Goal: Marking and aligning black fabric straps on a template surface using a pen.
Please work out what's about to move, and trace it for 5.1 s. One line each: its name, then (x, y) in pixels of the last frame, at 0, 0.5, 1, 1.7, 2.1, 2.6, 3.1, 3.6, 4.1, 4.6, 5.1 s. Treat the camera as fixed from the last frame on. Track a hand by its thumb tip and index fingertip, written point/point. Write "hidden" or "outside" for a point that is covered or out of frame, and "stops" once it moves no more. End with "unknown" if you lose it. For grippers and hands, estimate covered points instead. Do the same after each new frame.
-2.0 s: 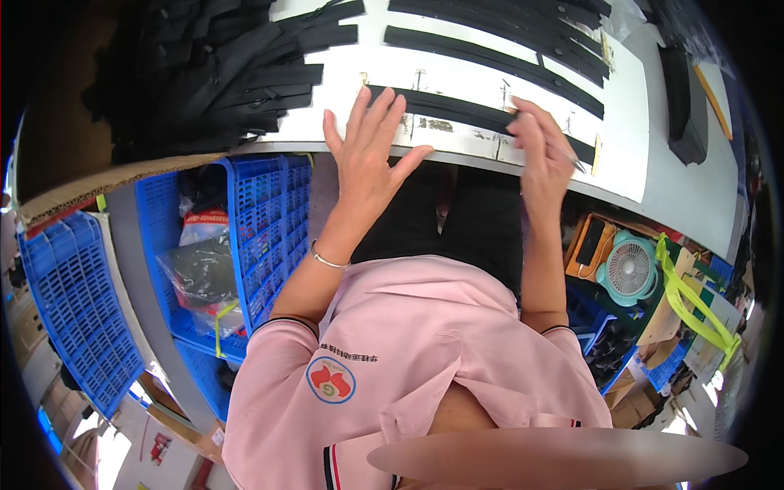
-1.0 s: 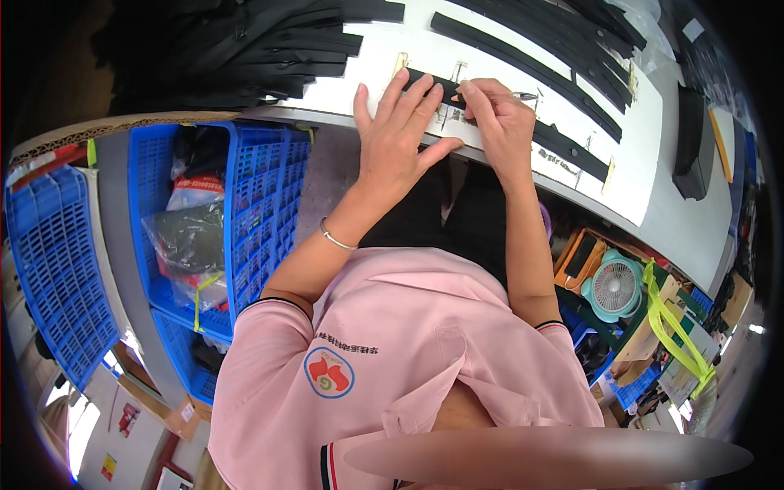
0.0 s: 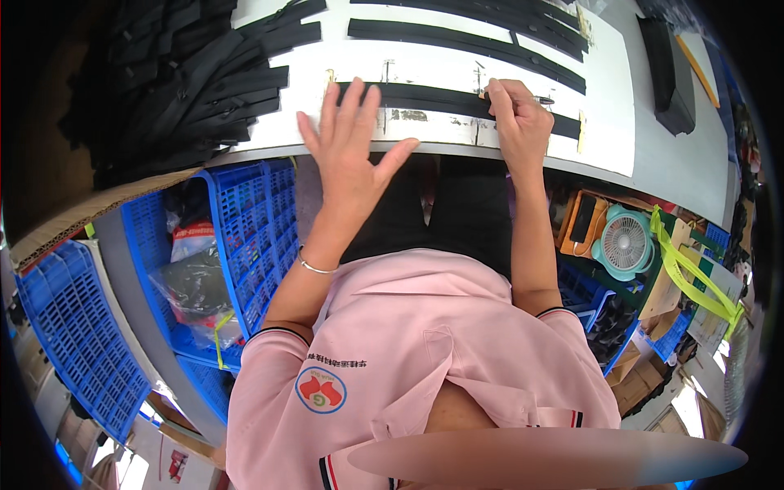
silver pen: (527, 98) (526, 103) (537, 112) (581, 121) (568, 117) (565, 117) (567, 119) (533, 119) (495, 33) (554, 115) (553, 113)
black fabric zipper strap: (461, 102) (463, 103) (474, 104) (494, 109) (492, 110) (488, 109) (500, 120) (484, 109) (489, 13) (479, 18) (479, 18)
black fabric zipper strap: (475, 43) (475, 43) (475, 43) (475, 43) (475, 43) (475, 43) (475, 43) (475, 43) (474, 1) stops
left hand: (410, 141)/(380, 94) (462, 142)/(458, 109) (456, 139)/(457, 110) (512, 133)/(518, 114) (528, 125)/(532, 117) (526, 123)/(531, 115) (586, 220)/(616, 214) outside outside (354, 105)/(364, 90) (294, 41)/(299, 34)
right hand: (492, 83)/(488, 88) (490, 88)/(486, 99) (507, 106)/(500, 117) (556, 104)/(547, 105) (545, 104)/(539, 106) (543, 110)/(537, 115) (553, 101)/(540, 97) (504, 107)/(534, 86) (482, 23)/(514, 8) (540, 91)/(556, 80) (540, 91)/(551, 81)

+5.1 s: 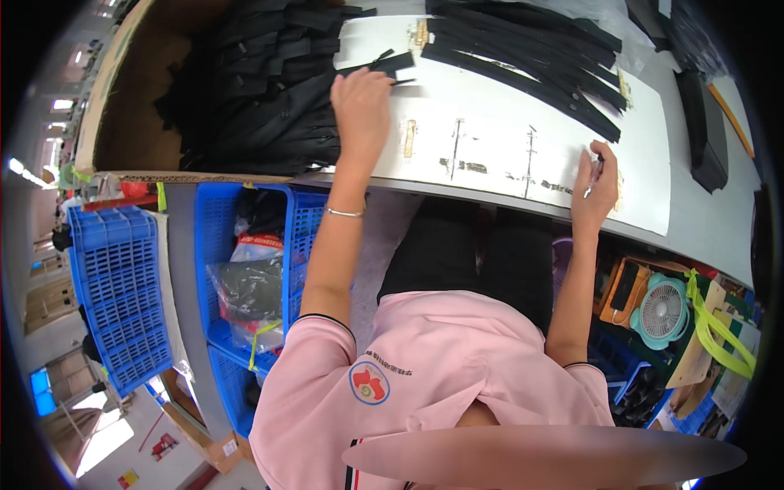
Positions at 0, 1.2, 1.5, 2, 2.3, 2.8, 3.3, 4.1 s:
silver pen: (595, 175) (535, 220) (584, 216) (602, 226) (604, 218) (505, 132) (498, 133) (573, 149)
black fabric zipper strap: (325, 98) (469, 150) (517, 156) stops
left hand: (386, 91)/(391, 86) (527, 159)/(532, 151) (498, 155)/(503, 141) (459, 190)/(454, 153) (461, 189)/(444, 146) (466, 189)/(449, 145) unknown
right hand: (585, 155)/(594, 145) (532, 188)/(539, 175) (578, 199)/(588, 187) (598, 202)/(606, 191) (598, 192)/(603, 179) (471, 134)/(469, 135) (465, 134)/(466, 132) (537, 142)/(533, 144)

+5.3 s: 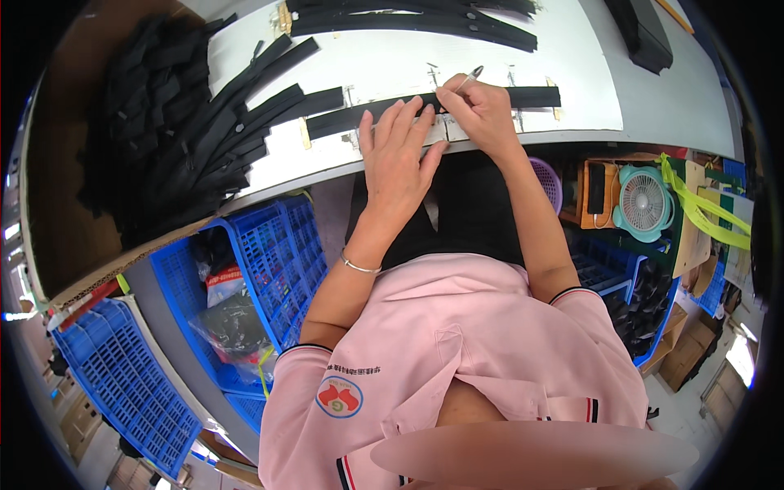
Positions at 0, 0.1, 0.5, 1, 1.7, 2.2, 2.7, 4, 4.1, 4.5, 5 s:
silver pen: (467, 82) (461, 79) (506, 127) (527, 135) (567, 120) (543, 87) (547, 91) (528, 68) (530, 73) (489, 146) (553, 148)
black fabric zipper strap: (431, 103) (432, 103) (443, 104) (444, 101) (443, 102) (433, 105) (433, 105) (411, 37) (412, 38) (436, 37) (436, 37)
black fabric zipper strap: hidden hidden hidden hidden hidden hidden hidden (244, 124) (245, 124) (379, 104) (429, 99)
left hand: (440, 145)/(431, 112) (439, 144)/(431, 111) (424, 144)/(417, 114) (443, 135)/(433, 109) (502, 106)/(500, 100) (500, 109)/(499, 102) (500, 110)/(500, 103) (310, 103)/(305, 92) (311, 97)/(307, 89) (465, 97)/(466, 87) (410, 125)/(410, 102)
right hand: (440, 93)/(443, 99) (440, 94)/(440, 97) (491, 101)/(501, 84) (519, 117)/(529, 100) (538, 96)/(541, 82) (516, 80)/(513, 88) (519, 84)/(516, 93) (505, 51)/(515, 38) (511, 55)/(520, 42) (482, 124)/(492, 104) (542, 123)/(546, 109)

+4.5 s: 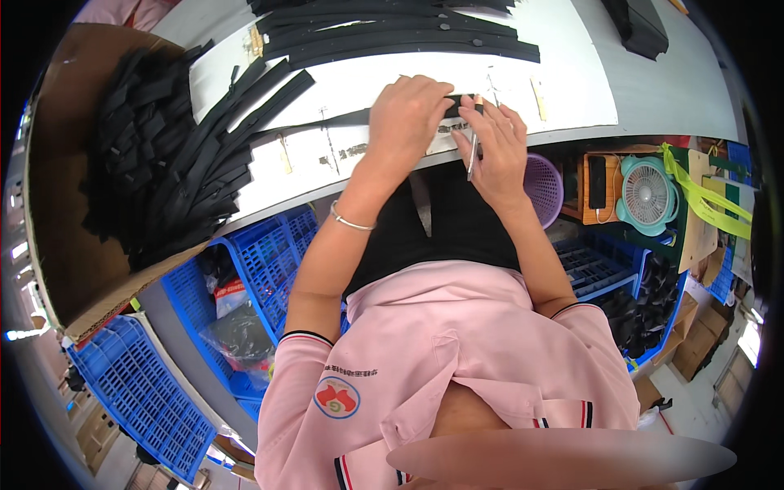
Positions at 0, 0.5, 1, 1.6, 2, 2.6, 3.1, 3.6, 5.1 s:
silver pen: (473, 152) (543, 148) (549, 140) (383, 95) (377, 98) (366, 111) (461, 84) (456, 84) (537, 83)
black fabric zipper strap: (358, 118) (409, 107) (411, 112) (410, 113) (407, 114) (410, 114) (408, 114) (403, 117) (409, 118)
left hand: (446, 103)/(445, 92) (391, 137)/(389, 113) (360, 167)/(324, 138) (369, 164)/(330, 138) (369, 165)/(330, 139) (367, 165)/(331, 140) (362, 165)/(327, 142) (398, 147)/(377, 121) (475, 112)/(475, 104)
right hand: (465, 129)/(473, 109) (531, 122)/(534, 107) (537, 117)/(535, 101) (343, 110)/(346, 111) (340, 115)/(344, 115) (339, 131)/(344, 133) (427, 86)/(428, 94) (421, 90)/(425, 95) (507, 77)/(498, 83)

